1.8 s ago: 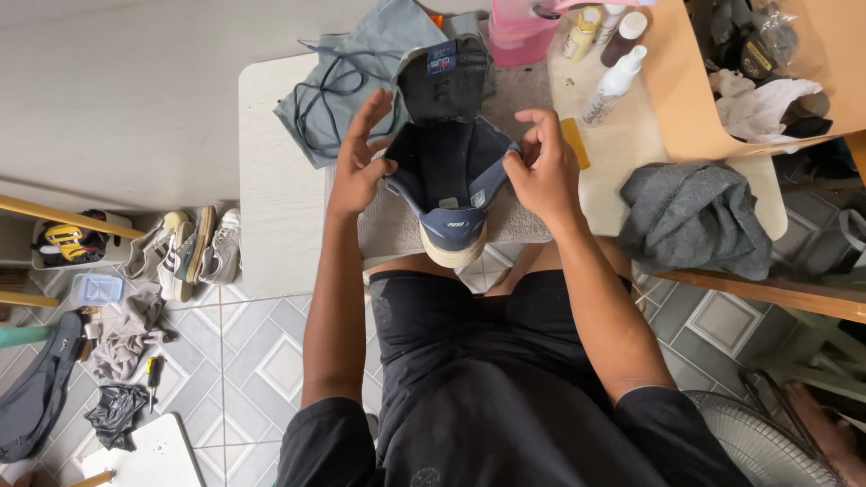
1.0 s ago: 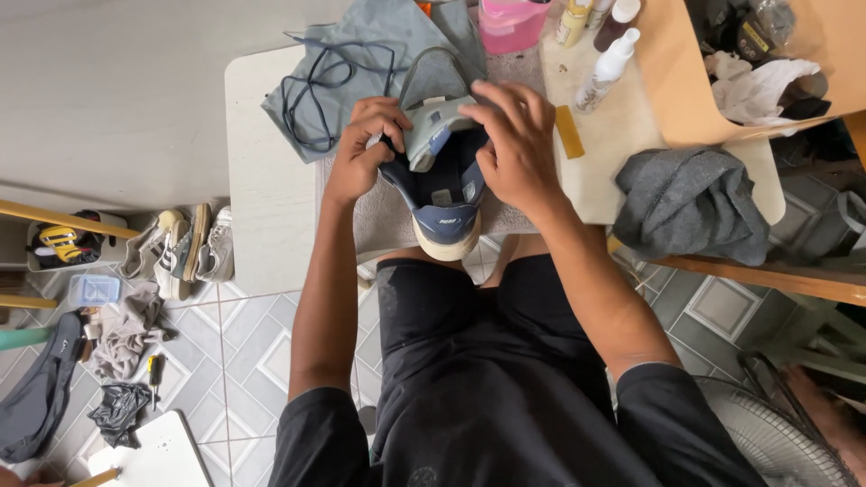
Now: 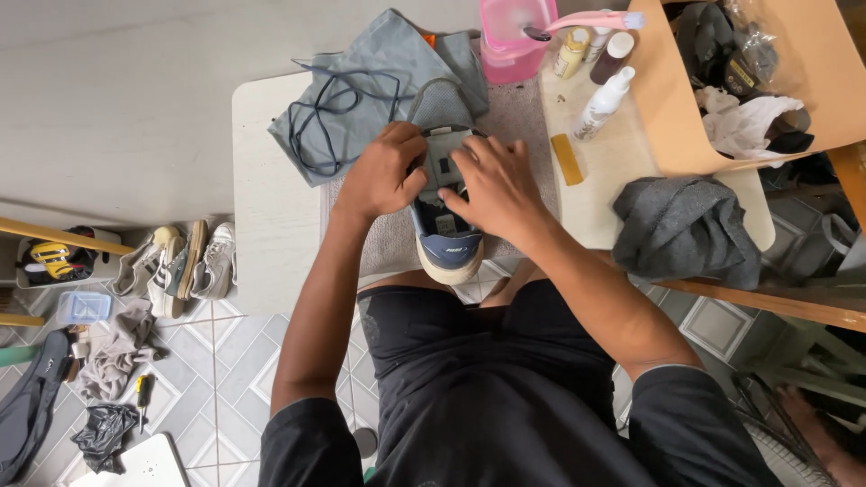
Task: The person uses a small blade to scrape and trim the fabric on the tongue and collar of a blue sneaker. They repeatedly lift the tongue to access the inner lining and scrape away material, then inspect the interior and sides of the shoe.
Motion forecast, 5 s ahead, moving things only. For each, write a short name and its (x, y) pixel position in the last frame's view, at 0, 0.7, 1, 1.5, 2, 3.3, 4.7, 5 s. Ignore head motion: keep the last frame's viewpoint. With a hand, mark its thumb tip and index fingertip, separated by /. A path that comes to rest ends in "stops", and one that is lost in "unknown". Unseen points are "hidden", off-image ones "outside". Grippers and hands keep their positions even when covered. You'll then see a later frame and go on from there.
blue sneaker: (445, 184) (448, 187) (450, 186) (453, 138) (445, 165) (442, 168) (449, 165) (449, 163)
left hand: (422, 170)/(414, 174) (430, 139)/(433, 166) (459, 144)/(462, 143) (395, 121)/(391, 93) (427, 221)/(418, 127) (426, 213)/(416, 134) (462, 198)/(440, 120) (466, 198)/(439, 117)
right hand: (444, 192)/(454, 157) (470, 246)/(473, 192) (412, 289)/(459, 233) (517, 219)/(544, 196) (523, 166)/(532, 154) (452, 176)/(489, 164) (554, 148)/(553, 173) (481, 143)/(504, 156)

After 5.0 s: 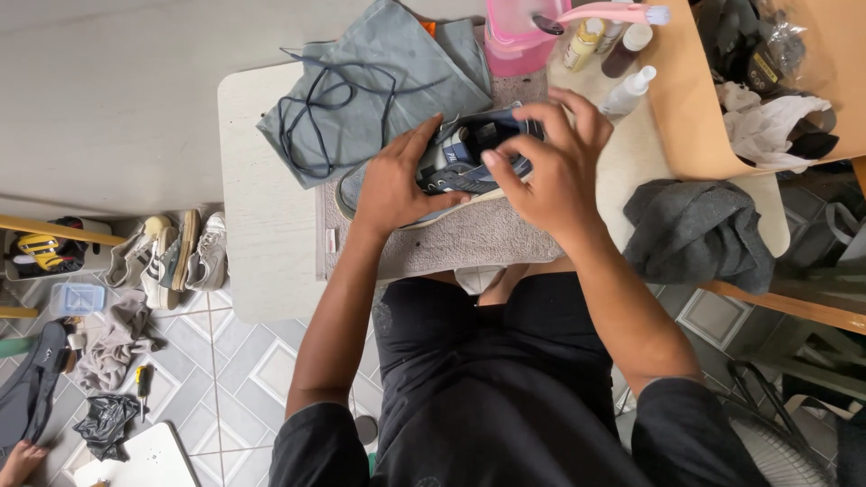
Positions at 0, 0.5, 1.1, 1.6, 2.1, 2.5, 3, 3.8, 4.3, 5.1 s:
dark gray cloth: (697, 235) (697, 235) (697, 235) (697, 235) (697, 235) (697, 235) (697, 235) (697, 235) (697, 235) (794, 342)
left hand: (468, 202)/(440, 116) (472, 202)/(437, 116) (468, 195)/(436, 118) (476, 196)/(441, 107) (479, 193)/(445, 113) (479, 190)/(455, 107) (474, 194)/(454, 110) (485, 193)/(471, 92) (515, 308)/(512, 273) (558, 330)/(565, 312)
right hand: (487, 148)/(510, 161) (460, 125)/(478, 145) (460, 149)/(480, 159) (456, 125)/(479, 155) (472, 152)/(483, 153) (463, 144)/(487, 162) (461, 133)/(473, 155) (523, 263)/(513, 251) (573, 324)/(580, 290) (846, 371)/outside

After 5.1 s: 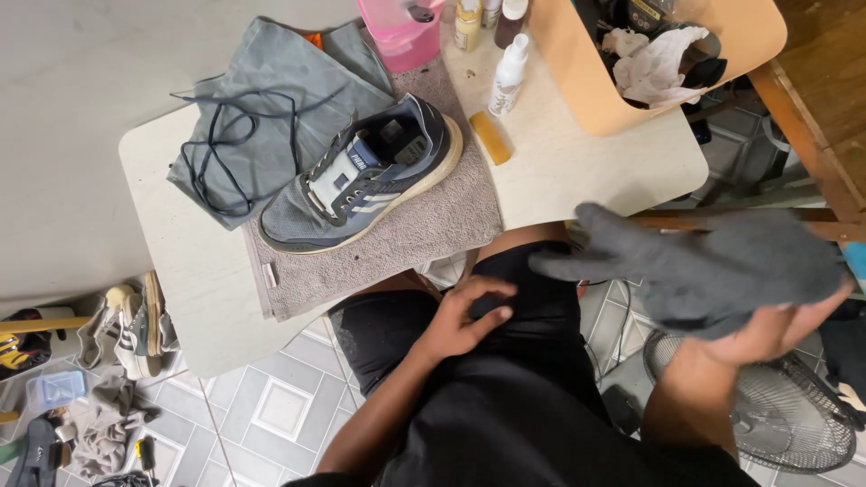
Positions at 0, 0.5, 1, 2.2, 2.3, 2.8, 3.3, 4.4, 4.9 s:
dark gray cloth: (724, 268) (667, 251) (620, 174) (576, 152) stops
small black-handled snipping blade: hidden hidden hidden hidden hidden hidden hidden (551, 117) (503, 146)
left hand: (508, 310)/(512, 290) (572, 326)/(606, 318) (435, 358)/(443, 328) (401, 184)/(382, 161) (400, 183)/(381, 161) (396, 180)/(387, 144) (428, 223)/(425, 237) (444, 185)/(463, 170) (432, 181)/(445, 173)
right hand: (778, 284)/(819, 267) (592, 316)/(628, 263) (622, 216)/(616, 194) (415, 169)/(437, 165) (418, 171)/(433, 176) (599, 117)/(581, 138) (629, 72)/(616, 66) (559, 118)/(531, 124) (486, 151)/(474, 138)

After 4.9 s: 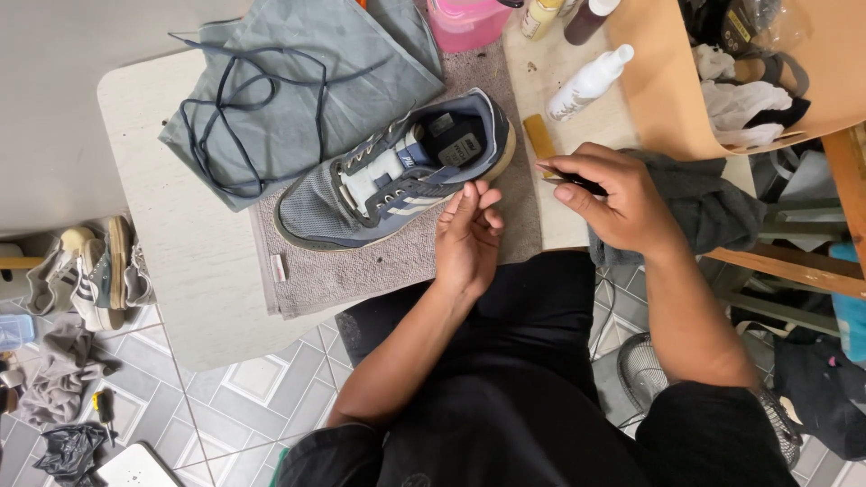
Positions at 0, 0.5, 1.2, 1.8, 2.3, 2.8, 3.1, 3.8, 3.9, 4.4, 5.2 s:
blue sneaker: (396, 174) (396, 174) (401, 172) (401, 169) (402, 167) (424, 199) stops
small black-handled snipping blade: (574, 179) (580, 181) (547, 166) (497, 206) (548, 156) (561, 187) (562, 172) stops
left hand: (470, 189)/(485, 183) (525, 238)/(515, 222) (445, 191)/(416, 155) (449, 181)/(433, 151) (460, 190)/(434, 157) (430, 218)/(410, 164) (437, 213)/(436, 155) (434, 210)/(439, 178) (442, 218)/(439, 180) (454, 226)/(438, 182) (402, 182)/(433, 179)
right hand: (554, 181)/(540, 162) (529, 195)/(542, 167) (520, 151)/(519, 147) (479, 175)/(477, 174) (522, 142)/(533, 126) (520, 204)/(525, 140) (525, 187)/(525, 131) (529, 191)/(522, 134) stops

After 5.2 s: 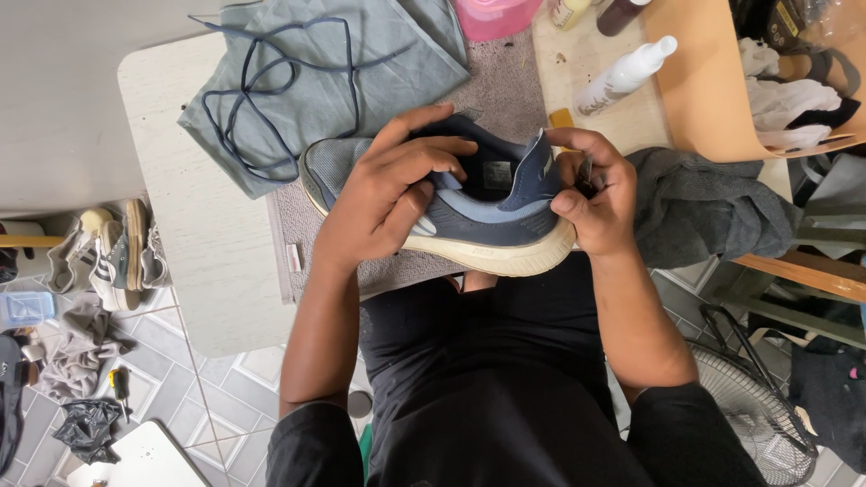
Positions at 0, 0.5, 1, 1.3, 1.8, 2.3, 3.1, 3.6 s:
blue sneaker: (444, 195) (448, 187) (456, 178) stops
small black-handled snipping blade: (586, 173) (593, 162) (628, 151) (537, 221) (522, 215) (523, 217) (530, 227) (524, 227)
left hand: (427, 181)/(458, 177) (446, 176)/(471, 168) (484, 206)/(508, 160) (489, 216)/(509, 165) (492, 216)/(509, 166) (491, 218)/(512, 167) (490, 221)/(510, 172) (493, 226)/(505, 182)
right hand: (558, 199)/(547, 136) (570, 182)/(558, 124) (638, 161)/(617, 104) (514, 230)/(535, 198) (504, 215)/(528, 208) (504, 216)/(526, 214) (509, 228)/(535, 217) (505, 231)/(529, 218)

